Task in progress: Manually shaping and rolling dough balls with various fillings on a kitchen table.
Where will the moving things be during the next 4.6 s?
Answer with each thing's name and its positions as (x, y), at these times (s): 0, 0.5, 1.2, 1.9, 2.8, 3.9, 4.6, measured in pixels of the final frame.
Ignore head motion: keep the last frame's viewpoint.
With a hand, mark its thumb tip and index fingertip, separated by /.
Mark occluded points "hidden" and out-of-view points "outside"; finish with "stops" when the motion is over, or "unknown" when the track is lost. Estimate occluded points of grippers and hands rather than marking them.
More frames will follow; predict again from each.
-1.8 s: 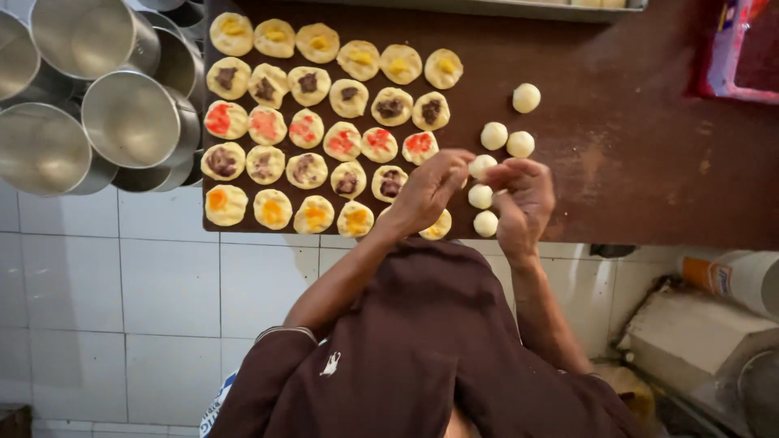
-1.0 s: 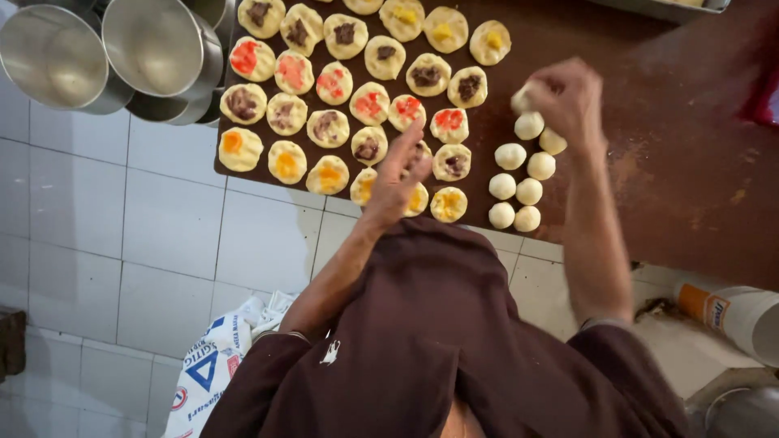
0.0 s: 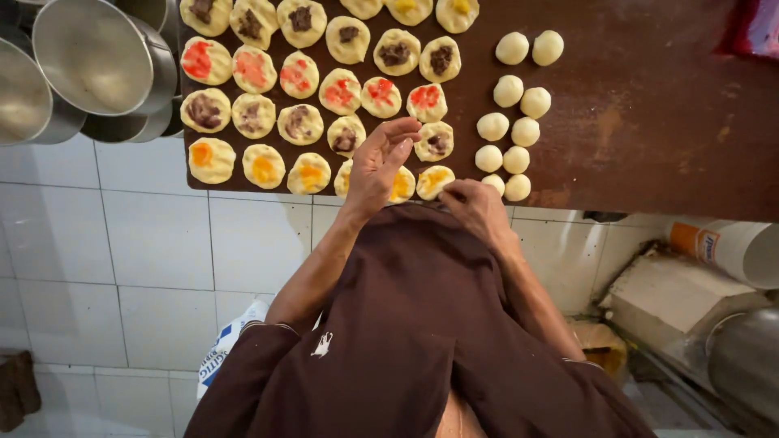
dough piece with orange filling: (435, 183) (420, 147) (372, 148) (381, 157) (452, 184) (434, 195) (434, 195)
dough piece with purple filling: (433, 141) (433, 141) (433, 141) (433, 141) (433, 141) (401, 118) (392, 156)
left hand: (405, 145)/(412, 125) (386, 153)/(389, 127) (366, 161)/(360, 136) (389, 164)/(389, 154) (367, 152)/(355, 114) (392, 151)/(383, 113) (389, 171)/(399, 141)
right hand: (442, 200)/(445, 194) (451, 163)/(444, 140) (380, 167)/(387, 146) (397, 162)/(404, 150) (449, 198)/(441, 168) (405, 146)/(415, 101) (407, 158)/(412, 148)

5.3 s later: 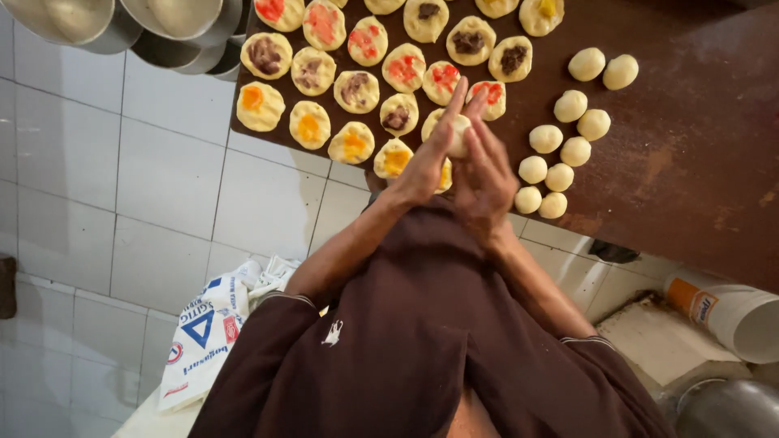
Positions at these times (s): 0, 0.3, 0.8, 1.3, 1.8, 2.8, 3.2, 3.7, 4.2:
dough piece with purple filling: (458, 135) (508, 149) (502, 164) stops
dough piece with red filling: (488, 99) (488, 99) (488, 99) (493, 96) (460, 95) (440, 122) (433, 116) (440, 122) (450, 110)
left hand: (441, 116)/(467, 94) (450, 144)/(443, 92) (427, 140)/(435, 113) (426, 138)/(435, 116) (448, 124)/(448, 88) (427, 125)/(436, 97) (434, 119)/(426, 93) (444, 134)/(455, 117) (447, 120)/(454, 93)
right hand: (461, 154)/(469, 127) (502, 157)/(504, 133) (491, 138)/(506, 125) (503, 112)/(504, 108) (466, 120)/(486, 77) (453, 132)/(463, 111) (447, 137)/(451, 119) (455, 128)/(461, 118) (455, 127)/(457, 113)

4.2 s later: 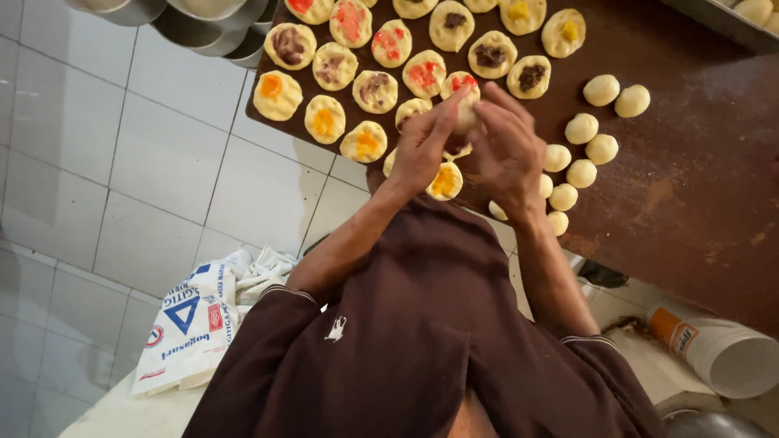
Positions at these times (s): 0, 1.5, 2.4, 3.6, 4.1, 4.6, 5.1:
dough piece with red filling: (467, 112) (530, 138) stops
dough piece with chocolate filling: (528, 77) (529, 60) (460, 143) (453, 136) (446, 126) (560, 101) (551, 106)
left hand: (461, 123)/(469, 97) (434, 135)/(440, 111) (441, 154)/(464, 133) (461, 153)/(475, 130) (435, 107)/(463, 105) (450, 127)/(457, 91) (429, 124)/(439, 108)
right hand: (468, 131)/(472, 116) (531, 71)/(535, 71) (471, 152)/(482, 133) (469, 153)/(470, 142) (462, 154)/(465, 122) (545, 113)/(550, 91) (576, 34)/(599, 5)

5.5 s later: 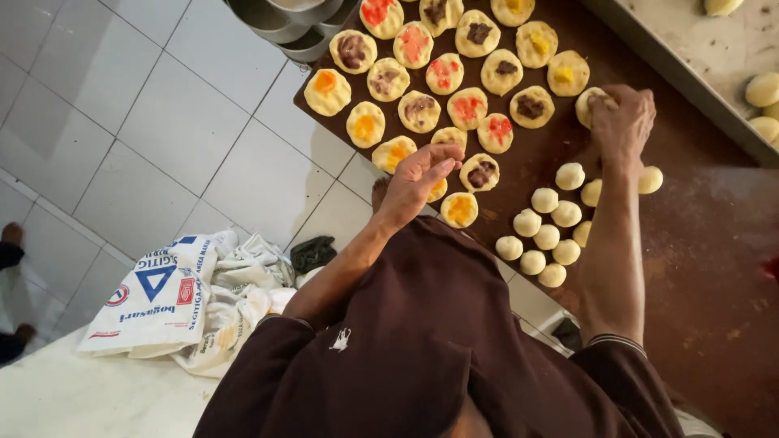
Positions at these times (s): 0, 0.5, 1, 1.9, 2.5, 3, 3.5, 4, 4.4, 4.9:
dough piece with yellow filling: (590, 107) (571, 143) (501, 178) (484, 189) (480, 188) (481, 176) (589, 141) (594, 158) stops
dough piece with orange filling: (459, 209) (459, 209) (459, 209) (459, 209) (459, 209) (459, 209) (459, 209) (459, 209) (464, 223) (502, 204)
left hand: (449, 164)/(461, 155) (463, 170)/(474, 156) (480, 188)/(488, 158) (476, 202)/(486, 173) (480, 208)/(497, 191) (466, 168)/(483, 152) (452, 173)/(457, 138) (440, 171)/(443, 142) (443, 176)/(451, 151) (456, 186)/(467, 163)
right hand: (593, 101)/(605, 95) (564, 141)/(570, 127) (491, 208)/(510, 168) (481, 202)/(493, 179) (485, 202)/(492, 197) (476, 192)/(490, 165) (580, 157)/(595, 138) (478, 232)/(491, 227) (459, 240)/(461, 234) (531, 218)/(532, 200)

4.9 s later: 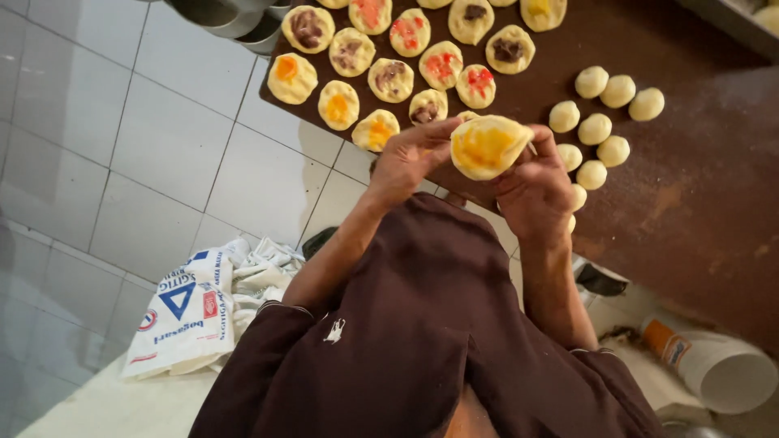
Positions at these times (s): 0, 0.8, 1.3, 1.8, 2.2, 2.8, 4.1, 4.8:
dough piece with orange filling: (488, 146) (446, 139) (437, 134) (453, 150) (447, 143) (487, 196) stops
left hand: (444, 143)/(453, 116) (439, 140)/(448, 108) (443, 137)/(443, 116) (460, 148)/(474, 132) (449, 129)/(469, 133) (445, 141)/(456, 107) (452, 153)/(453, 119) (453, 160)/(468, 122)
right hand: (526, 160)/(525, 141) (454, 153)/(471, 131) (453, 155)/(457, 136) (459, 167)/(461, 150) (460, 177)/(461, 149) (476, 202)/(472, 185) (484, 159)/(495, 118) (477, 155)/(482, 144)

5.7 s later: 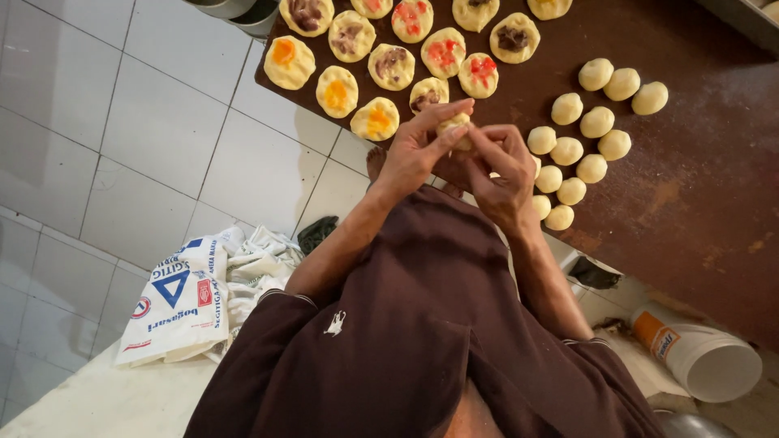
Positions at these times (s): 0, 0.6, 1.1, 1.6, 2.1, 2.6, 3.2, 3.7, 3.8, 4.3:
dough piece with purple filling: (456, 130) (453, 130) (452, 132) (499, 144) (499, 157) stops
dough piece with red filling: (478, 74) (478, 74) (478, 74) (478, 74) (478, 74) (490, 97) (453, 116) (457, 129) (454, 126) (456, 133)
left hand: (461, 138)/(471, 109) (462, 141)/(477, 123) (435, 110)/(466, 99) (434, 126)/(442, 89) (428, 128)/(436, 102) (430, 121)/(435, 93) (450, 122)/(443, 99) (445, 140)/(461, 119) (450, 131)/(457, 109) (438, 134)/(456, 116)
right hand: (463, 157)/(471, 129) (491, 159)/(514, 109) (462, 164)/(470, 119) (493, 156)/(499, 127) (471, 121)/(488, 110) (494, 114)/(502, 86) (457, 150)/(466, 135) (464, 143)/(473, 126) (467, 144)/(472, 127) (469, 137)/(485, 115)

